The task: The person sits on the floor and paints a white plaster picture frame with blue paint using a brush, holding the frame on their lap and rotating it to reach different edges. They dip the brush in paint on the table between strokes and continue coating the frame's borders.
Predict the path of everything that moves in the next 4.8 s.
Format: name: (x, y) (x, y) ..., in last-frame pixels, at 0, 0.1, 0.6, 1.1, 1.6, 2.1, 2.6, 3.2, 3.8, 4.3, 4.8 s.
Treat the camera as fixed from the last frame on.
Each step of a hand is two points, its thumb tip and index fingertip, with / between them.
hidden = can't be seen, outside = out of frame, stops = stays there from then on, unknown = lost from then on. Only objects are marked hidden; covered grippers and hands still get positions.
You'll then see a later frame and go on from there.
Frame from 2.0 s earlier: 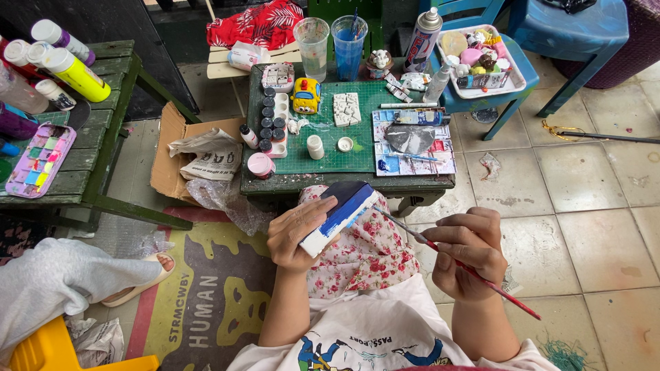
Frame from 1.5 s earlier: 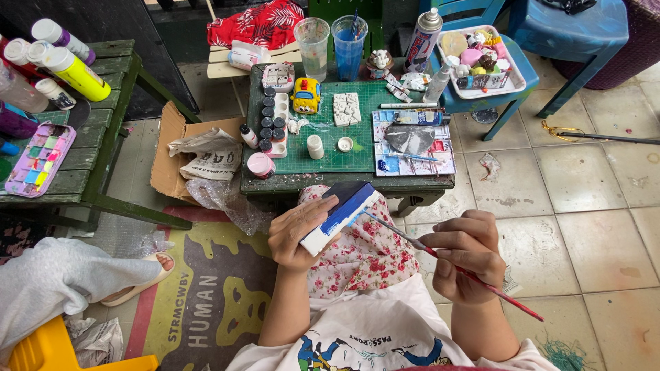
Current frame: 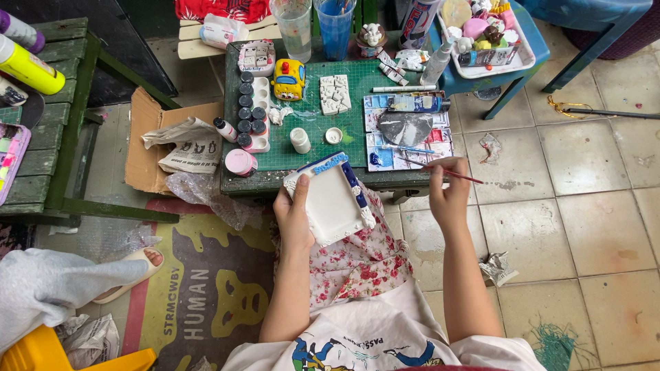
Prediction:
red-handled paintbrush: (441, 170) (427, 170) (405, 161) (402, 158) (402, 158) (405, 156) (406, 155) (405, 154) (402, 154) (408, 154) (412, 154)
right hand: (438, 164)/(435, 164) (422, 162)/(420, 162) (394, 155)/(395, 153) (393, 153)/(393, 150) (391, 153)/(392, 150) (392, 151)/(394, 148) (392, 151)/(393, 148) (393, 149)/(393, 148) (390, 149)/(390, 147) (396, 149)/(396, 147) (398, 147)/(398, 148)

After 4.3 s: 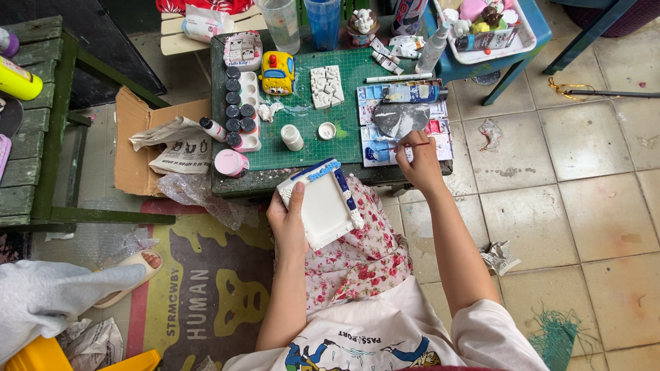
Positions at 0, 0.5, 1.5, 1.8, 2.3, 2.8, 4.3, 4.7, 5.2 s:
red-handled paintbrush: (405, 146) (409, 147) (420, 153) (417, 161) (410, 183) (401, 184) (413, 183) stops
right hand: (392, 142)/(393, 140) (394, 140)/(395, 141) (407, 139)/(410, 148) (409, 148)/(410, 153) (402, 174)/(403, 168) (398, 176)/(398, 172) (406, 168)/(405, 165) (417, 166)/(417, 167) (415, 176)/(416, 171)

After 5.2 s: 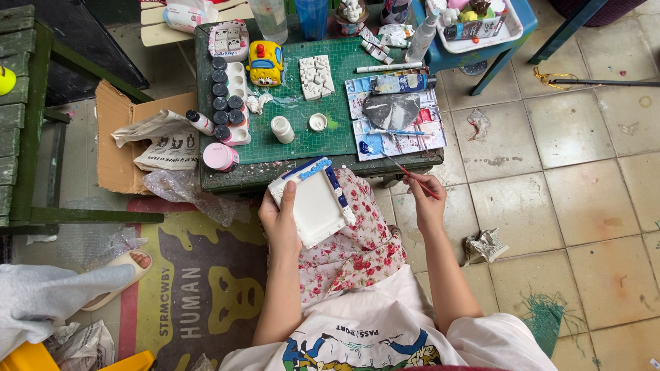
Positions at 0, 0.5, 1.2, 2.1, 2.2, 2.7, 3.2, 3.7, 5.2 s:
white plaster picture frame with blue paint: (312, 202) (313, 202) (311, 203) (318, 206) (319, 211) (327, 222) stops
red-handled paintbrush: (409, 175) (416, 178) (404, 166) (456, 202) (463, 210) (434, 261) (426, 258) stops
left hand: (289, 179)/(289, 171) (288, 180)/(289, 173) (287, 180)/(289, 175) (295, 196)/(293, 182) (296, 199)/(296, 183) (302, 214)/(302, 193) stops
right hand: (407, 167)/(408, 162) (415, 168)/(415, 165) (397, 155)/(396, 151) (471, 204)/(463, 202) (471, 217)/(468, 211) (419, 253)/(430, 249) (409, 245)/(421, 246) stops

